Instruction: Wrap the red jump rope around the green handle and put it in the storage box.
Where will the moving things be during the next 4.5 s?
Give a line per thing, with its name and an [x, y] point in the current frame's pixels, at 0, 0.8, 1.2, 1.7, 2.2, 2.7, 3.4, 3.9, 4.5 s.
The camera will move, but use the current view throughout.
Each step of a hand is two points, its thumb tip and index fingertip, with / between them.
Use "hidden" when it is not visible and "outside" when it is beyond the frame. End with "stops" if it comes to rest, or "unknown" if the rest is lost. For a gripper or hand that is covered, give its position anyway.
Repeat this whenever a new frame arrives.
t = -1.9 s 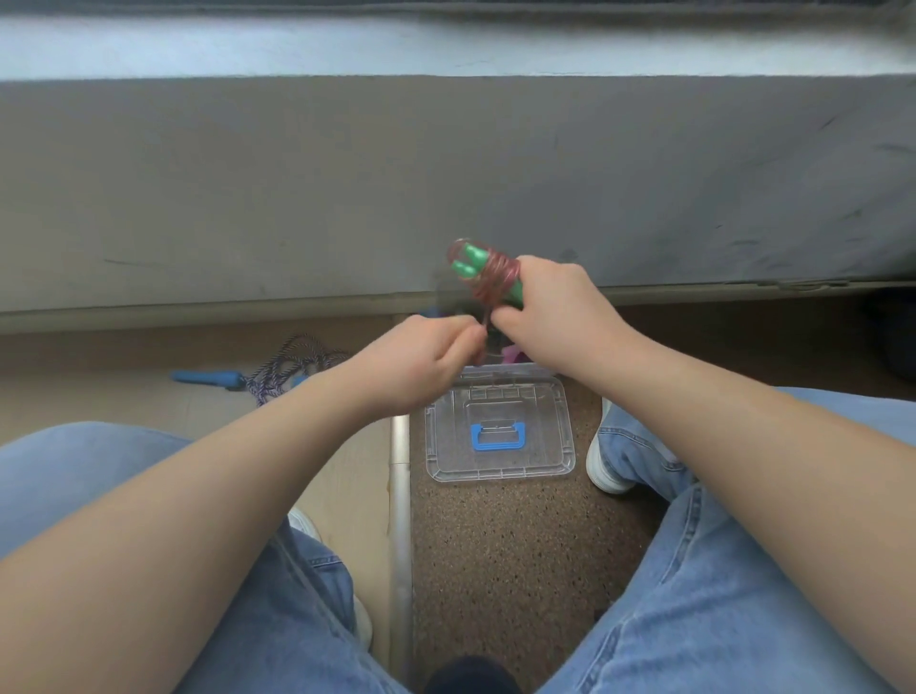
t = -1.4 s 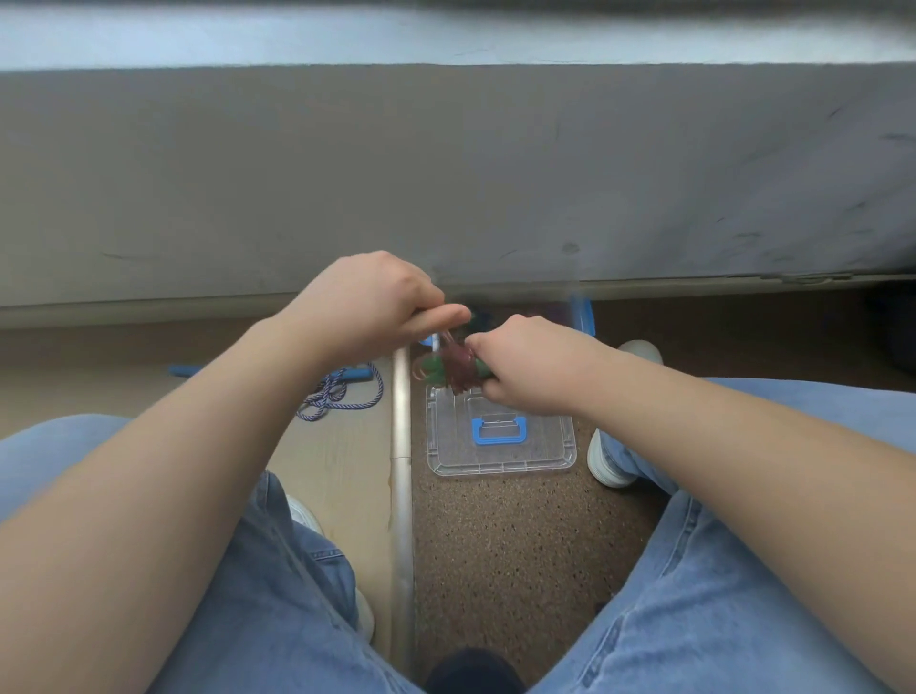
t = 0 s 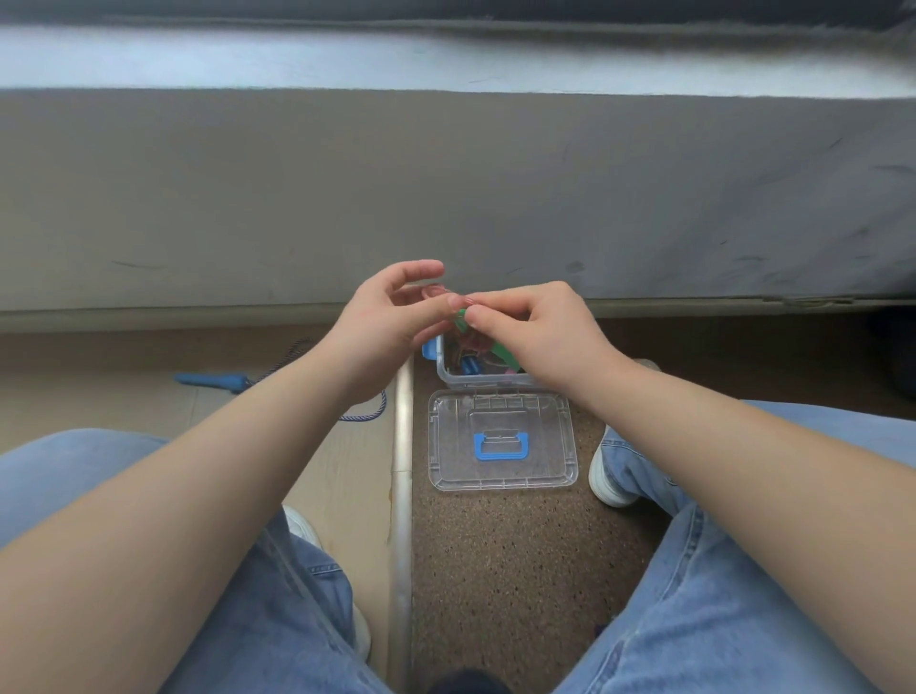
red jump rope with green handles: [475, 336] [476, 334] [480, 336] [469, 347] [471, 353] [466, 381] [475, 343] [476, 355] [483, 343]
left hand: [454, 301]/[445, 270] [454, 305]/[460, 310] [456, 313]/[464, 314] [456, 318]/[461, 315] [463, 318]/[476, 319] [465, 353]/[470, 346] [420, 305]/[432, 290] [452, 318]/[471, 337] [443, 304]/[461, 301]
right hand: [471, 307]/[456, 299] [488, 285]/[493, 315] [490, 296]/[478, 291] [481, 311]/[488, 324] [496, 332]/[500, 331] [485, 351]/[487, 359] [452, 370]/[457, 320] [441, 393]/[445, 326] [467, 383]/[476, 310]

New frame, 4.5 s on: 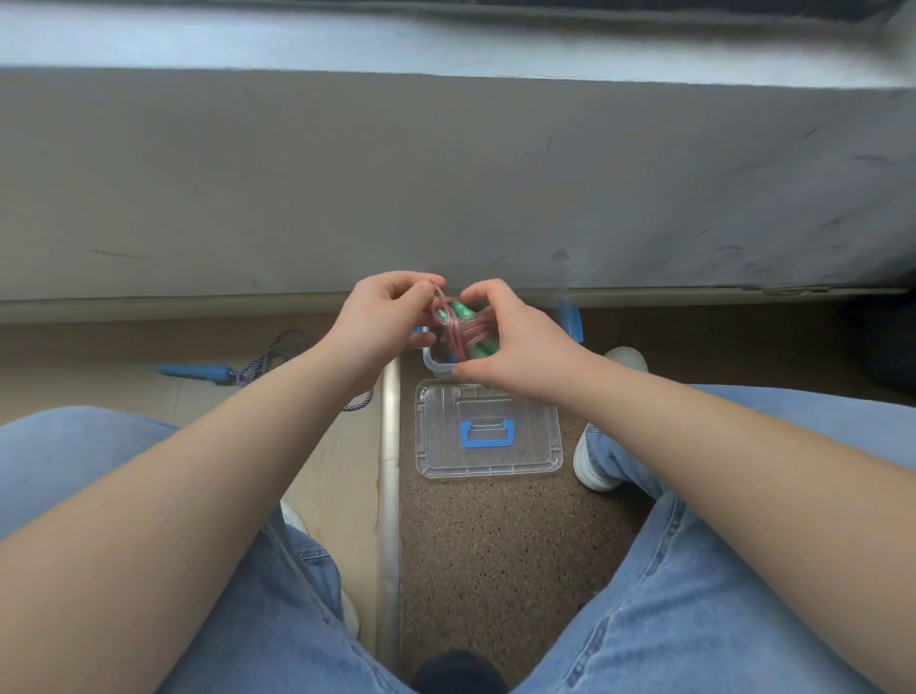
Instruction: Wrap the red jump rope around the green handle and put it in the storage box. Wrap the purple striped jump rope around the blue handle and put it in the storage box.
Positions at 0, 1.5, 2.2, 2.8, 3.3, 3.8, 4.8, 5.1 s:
red jump rope with green handles: [468, 331] [492, 331] [492, 331] [492, 331] [492, 331] hidden hidden hidden
purple striped jump rope with blue handles: [266, 362] [266, 362] [268, 360] [284, 366] [301, 357] [412, 320] [432, 279] [430, 273]
left hand: [427, 288]/[445, 285] [335, 366]/[344, 358] [244, 375]/[238, 339] [250, 371]/[251, 382] [286, 347]/[297, 347] [374, 306]/[374, 267] [396, 225]/[409, 238] [390, 222]/[402, 235]
right hand: [451, 367]/[459, 295] [383, 347]/[372, 354] [298, 380]/[299, 365] [315, 356]/[323, 345] [333, 315]/[341, 322] [427, 311]/[420, 314] [414, 295]/[427, 313] [424, 299]/[413, 316]

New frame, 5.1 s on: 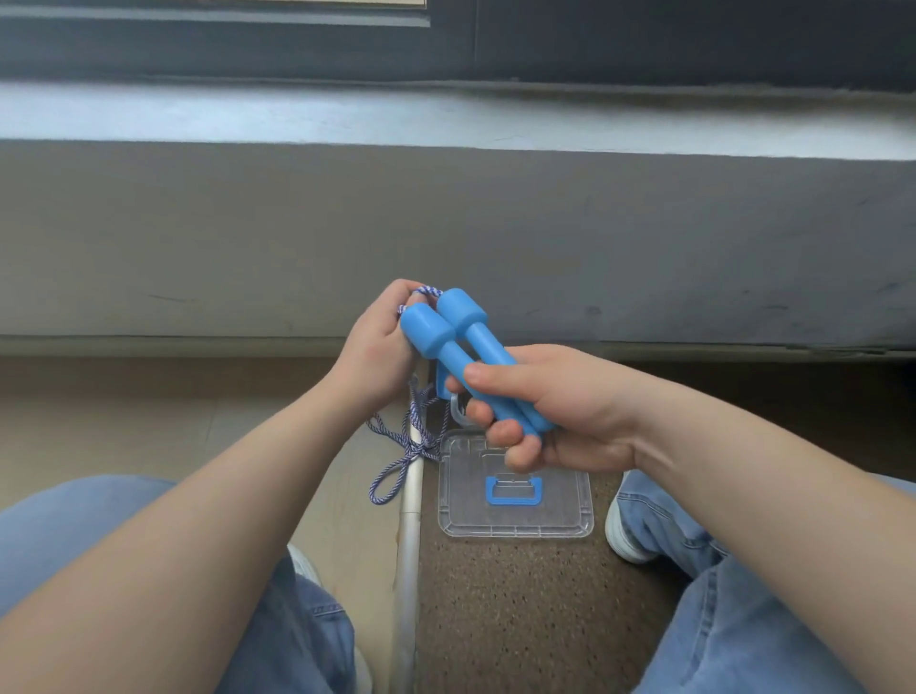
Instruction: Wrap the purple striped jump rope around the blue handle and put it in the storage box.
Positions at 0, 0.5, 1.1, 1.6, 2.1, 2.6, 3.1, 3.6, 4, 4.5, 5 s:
purple striped jump rope with blue handles: [469, 353] [487, 347] [439, 397] [486, 371] [458, 390] [495, 396] [496, 343] [475, 437] [467, 496] [553, 311] [475, 502]
left hand: [428, 290]/[440, 304] [472, 386]/[444, 395] [448, 323]/[409, 354] [484, 388]/[432, 400] [405, 315]/[351, 287] [499, 426]/[448, 419] [454, 355]/[449, 392] [491, 381]/[425, 393] [473, 348]/[431, 411] [498, 414]/[473, 433] [495, 444]/[454, 413]
right hand: [460, 375]/[448, 391] [495, 367]/[519, 370] [468, 429]/[471, 423] [517, 404]/[526, 391] [492, 430]/[495, 426] [525, 418]/[523, 407] [503, 385]/[524, 379] [517, 458]/[518, 442] [507, 531]/[511, 513] [555, 347]/[567, 345] [509, 498]/[531, 484]

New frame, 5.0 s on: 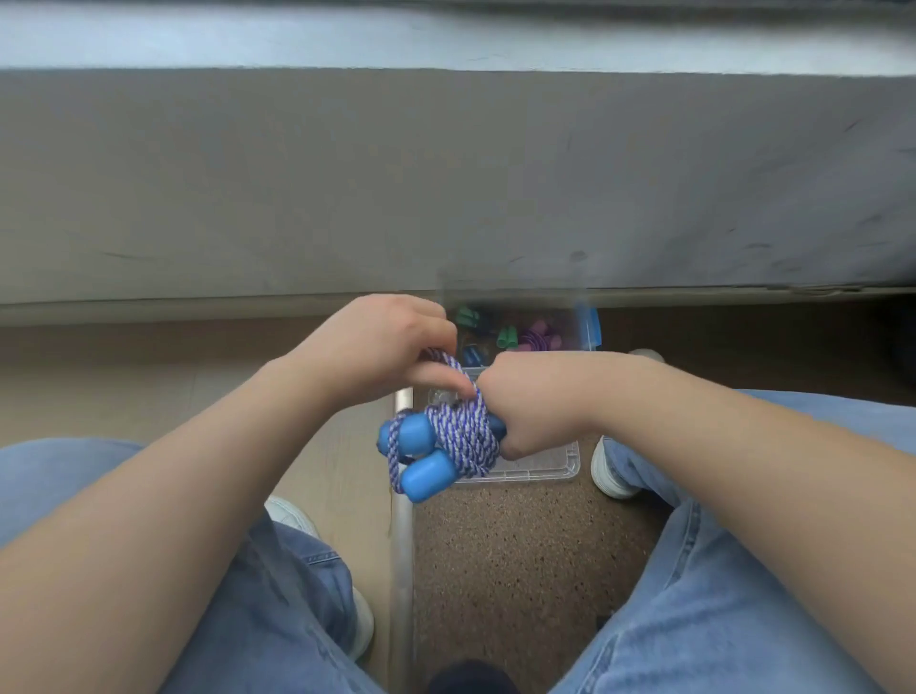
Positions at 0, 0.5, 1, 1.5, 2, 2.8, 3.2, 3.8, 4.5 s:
purple striped jump rope with blue handles: [461, 435] [518, 232] [514, 245] [500, 255] [490, 319] [522, 260] [486, 324] [504, 263] [454, 443]
left hand: [480, 381]/[438, 356] [451, 307]/[437, 332] [435, 308]/[439, 361] [479, 310]/[487, 322] [439, 293]/[453, 304] [427, 320]/[423, 342] [435, 319]/[455, 293] [480, 342]/[510, 368] [485, 349]/[419, 364]
right hand: [496, 436]/[517, 421] [517, 289]/[528, 296] [499, 297]/[504, 255] [475, 306]/[482, 296] [503, 368]/[477, 322] [496, 309]/[505, 285] [486, 373]/[504, 356] [496, 325]/[502, 313] [478, 474]/[484, 446]

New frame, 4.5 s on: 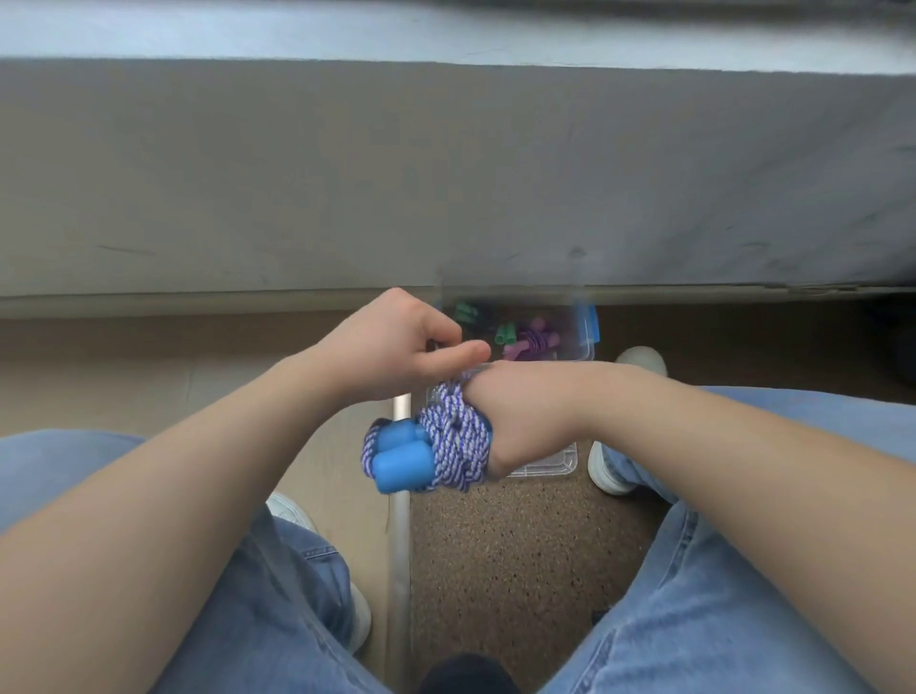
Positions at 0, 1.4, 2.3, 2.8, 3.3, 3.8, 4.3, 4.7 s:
purple striped jump rope with blue handles: [452, 436] [463, 355] [458, 325] [456, 308] [458, 326] [481, 329] [487, 346] [492, 361]
left hand: [484, 343]/[418, 358] [448, 286]/[418, 345] [440, 273]/[442, 259] [450, 276]/[451, 239] [450, 296]/[446, 261] [449, 319]/[463, 256] [449, 301]/[468, 278] [457, 316]/[467, 312]
right hand: [477, 468]/[483, 440] [482, 379]/[465, 327] [471, 300]/[486, 305] [472, 317]/[481, 314] [474, 312]/[452, 302] [454, 333]/[452, 289] [469, 309]/[483, 312] [470, 339]/[472, 328]

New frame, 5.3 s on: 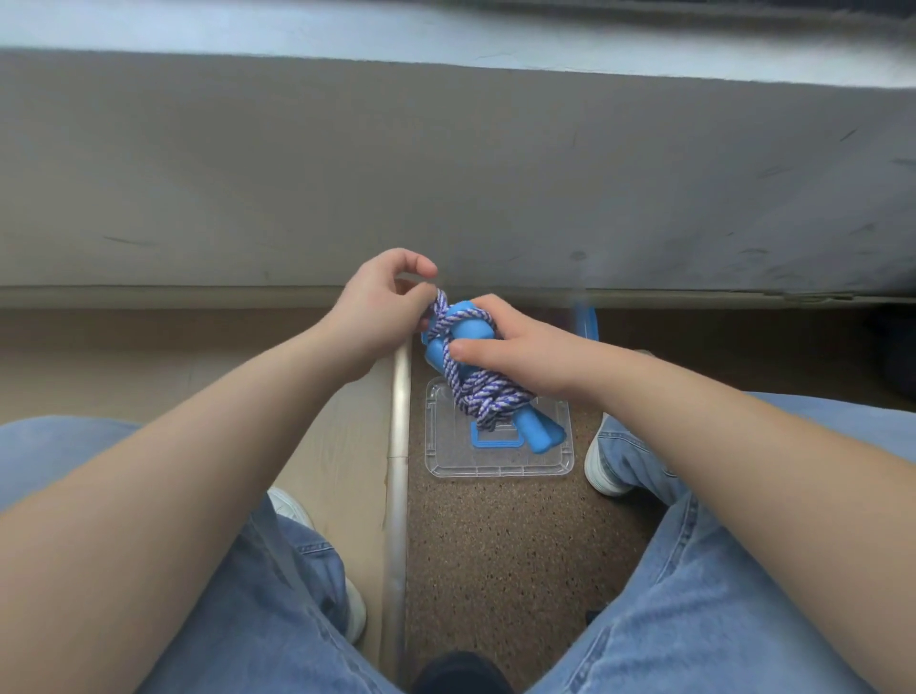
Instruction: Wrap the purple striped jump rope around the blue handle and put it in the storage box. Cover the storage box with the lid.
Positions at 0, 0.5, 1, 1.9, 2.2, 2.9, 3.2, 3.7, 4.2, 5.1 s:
purple striped jump rope with blue handles: [484, 381] [485, 373] [472, 382] [533, 313] [490, 314] stops
clear plastic lid with blue handle: [497, 436] [497, 436] [497, 436] [497, 436] [497, 436] [501, 415] [496, 421] [495, 413] [507, 352] [511, 313]
left hand: [425, 292]/[432, 281] [447, 289]/[457, 316] [432, 260]/[448, 294] [481, 280]/[494, 272] [467, 290]/[483, 285] [443, 402]/[432, 392] [451, 424]/[432, 413] [416, 397]/[418, 405] [409, 361]/[412, 351] [444, 316]/[428, 304]
right hand: [446, 347]/[449, 327] [452, 354]/[467, 343] [437, 347]/[442, 332] [525, 278]/[533, 288] [534, 275]/[538, 288] [548, 409]/[558, 393] [543, 415]/[564, 397] [566, 390]/[565, 393] [605, 359]/[599, 343] [588, 310]/[582, 308]

